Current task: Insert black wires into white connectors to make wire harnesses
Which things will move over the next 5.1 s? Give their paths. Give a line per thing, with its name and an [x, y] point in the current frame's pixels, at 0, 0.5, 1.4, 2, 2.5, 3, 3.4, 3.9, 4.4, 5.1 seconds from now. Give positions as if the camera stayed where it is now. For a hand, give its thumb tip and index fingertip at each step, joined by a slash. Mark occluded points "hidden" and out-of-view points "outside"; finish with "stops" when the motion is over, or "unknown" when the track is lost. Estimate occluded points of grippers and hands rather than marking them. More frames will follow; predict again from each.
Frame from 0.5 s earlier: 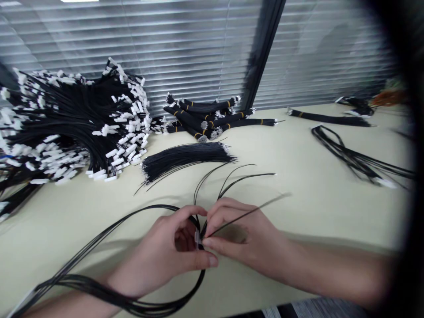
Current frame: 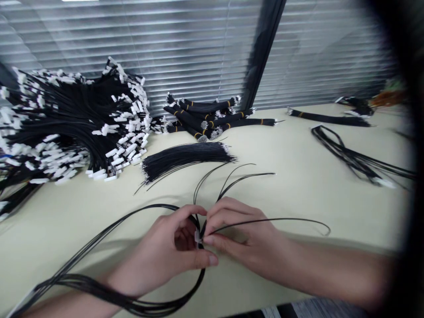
thin black wire: [272, 219] [273, 229] [231, 180] hidden hidden hidden hidden hidden hidden hidden
thin black wire: hidden hidden hidden hidden [201, 132] [246, 187] [258, 177] [250, 193] [261, 204] [284, 234]
right hand: [207, 236]/[207, 240] [205, 243]/[207, 247] [256, 140]/[252, 147] [222, 153]/[224, 156] [230, 129]/[224, 131] [211, 224]/[207, 231] [221, 222]/[216, 229] [216, 230]/[213, 238] [209, 237]/[208, 239] [208, 239]/[210, 250]

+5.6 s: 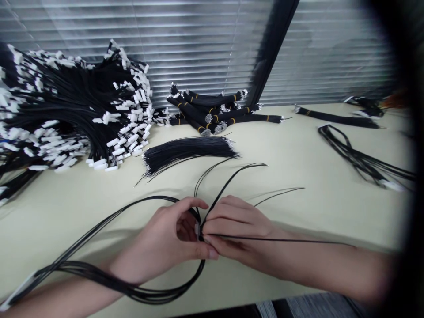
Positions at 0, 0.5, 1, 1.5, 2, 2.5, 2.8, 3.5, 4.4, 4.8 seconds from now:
black wire harness with white connectors: [197, 230] [198, 217] [132, 142] [134, 111] [117, 144] [124, 161] [145, 163] [189, 187] [188, 201] [189, 203]
thin black wire: [282, 239] [272, 190] hidden hidden hidden hidden hidden hidden hidden hidden
left hand: [216, 251]/[208, 210] [211, 224]/[205, 199] [141, 141]/[134, 124] [149, 88]/[131, 82] [124, 166]/[113, 144] [99, 224]/[117, 206] [120, 228]/[139, 167] [197, 203]/[191, 159] [193, 217]/[198, 185] [198, 217]/[195, 183]
right hand: [210, 239]/[211, 246] [219, 201]/[215, 204] [249, 153]/[251, 156] [178, 134]/[160, 182] [81, 105]/[84, 134] [129, 140]/[127, 166] [149, 152]/[156, 166] [201, 175]/[188, 160] [229, 152]/[226, 155] [231, 141]/[227, 146]

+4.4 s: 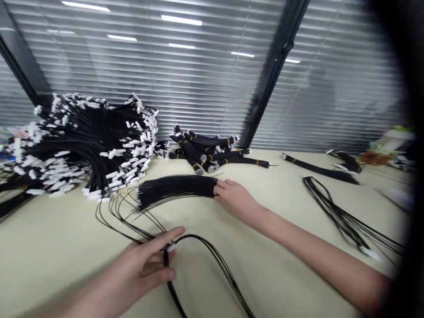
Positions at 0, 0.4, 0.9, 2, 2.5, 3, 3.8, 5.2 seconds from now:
black wire harness with white connectors: [170, 248] [171, 252] [184, 257] [181, 276] [188, 273] [185, 272] [185, 272] hidden
thin black wire: hidden hidden [200, 205] [207, 228] [219, 229] [221, 229] [207, 223] [206, 214]
left hand: [172, 270]/[184, 230] [177, 271]/[181, 229] [186, 279]/[181, 227] [169, 278]/[191, 253] [181, 279]/[190, 258] [177, 279]/[189, 266] [175, 279]/[182, 269] unknown
right hand: [218, 195]/[216, 198] [221, 187]/[217, 190] [184, 238]/[188, 248] [189, 254]/[193, 255] [190, 257]/[191, 258] [189, 255]/[191, 258] [190, 256]/[188, 262] [211, 207]/[213, 222]

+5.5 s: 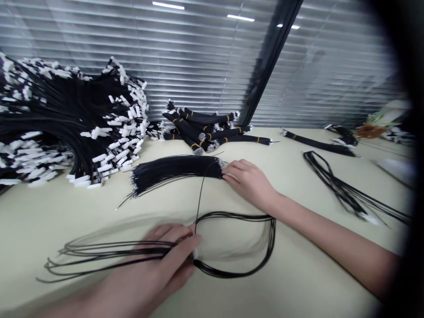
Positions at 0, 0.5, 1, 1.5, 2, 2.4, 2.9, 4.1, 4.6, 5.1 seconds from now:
thin black wire: [202, 185] [202, 185] [202, 184] [204, 182] [212, 194] [212, 195] [213, 195] [217, 196] [217, 196] [213, 194]
thin black wire: hidden hidden hidden [233, 148] [220, 202] [233, 206] [234, 208] [233, 222] [228, 216] [241, 197]
left hand: [187, 260]/[203, 240] [188, 261]/[202, 240] [186, 260]/[203, 242] [185, 258]/[201, 237] [187, 261]/[197, 233] [184, 263]/[196, 235] [186, 262]/[196, 235] [183, 258]/[195, 233] [183, 259]/[195, 233] [189, 260]/[200, 251]
right hand: [228, 174]/[225, 174] [239, 175]/[231, 173] [235, 174]/[226, 174] [261, 147]/[260, 150] [209, 224]/[209, 227] [202, 239]/[200, 245] [201, 244]/[201, 248] [202, 242]/[193, 248] [200, 243]/[194, 250] [199, 241]/[194, 245]

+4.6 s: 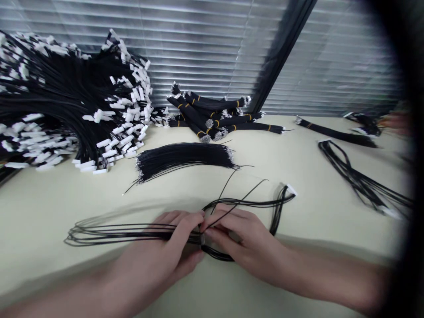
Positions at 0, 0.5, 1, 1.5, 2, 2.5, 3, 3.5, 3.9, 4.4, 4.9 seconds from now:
thin black wire: [226, 184] [222, 181] [207, 177] [207, 176] [206, 176] hidden hidden hidden hidden hidden hidden
thin black wire: [237, 204] [252, 185] [212, 178] [211, 176] [209, 177] hidden hidden hidden hidden hidden hidden
thin black wire: hidden hidden hidden hidden hidden [178, 205] [226, 182] [238, 183] [237, 192] [275, 229] [288, 238]
left hand: [190, 244]/[203, 220] [196, 246]/[208, 237] [200, 247]/[211, 230] [199, 248]/[209, 227] [200, 247]/[208, 227] [199, 246]/[207, 224] [196, 247]/[203, 220] [198, 247]/[203, 216] [193, 246]/[201, 224] [196, 247]/[200, 233] [199, 242]/[201, 234]
right hand: [207, 230]/[202, 236] [207, 227]/[202, 231] [239, 156]/[234, 157] [229, 160]/[228, 164] [227, 159]/[226, 162] [227, 218]/[226, 219] [213, 215]/[219, 215] [211, 223]/[210, 218] [207, 229]/[209, 226] [206, 233]/[207, 234] [214, 222]/[211, 235]

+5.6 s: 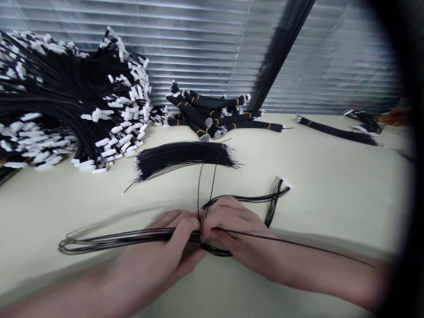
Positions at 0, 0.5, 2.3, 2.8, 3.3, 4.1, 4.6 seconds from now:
thin black wire: [291, 243] [212, 184] hidden hidden hidden hidden hidden
pair of thin black wires: hidden hidden [250, 187] [280, 222] [275, 223] [254, 214] [258, 221]
left hand: [193, 244]/[199, 234] [194, 247]/[209, 238] unknown
right hand: [212, 225]/[210, 240] [222, 177]/[218, 186] [210, 224]/[207, 225] [208, 225]/[203, 228] [206, 232]/[202, 237] [209, 229]/[206, 235] [207, 235]/[203, 241]

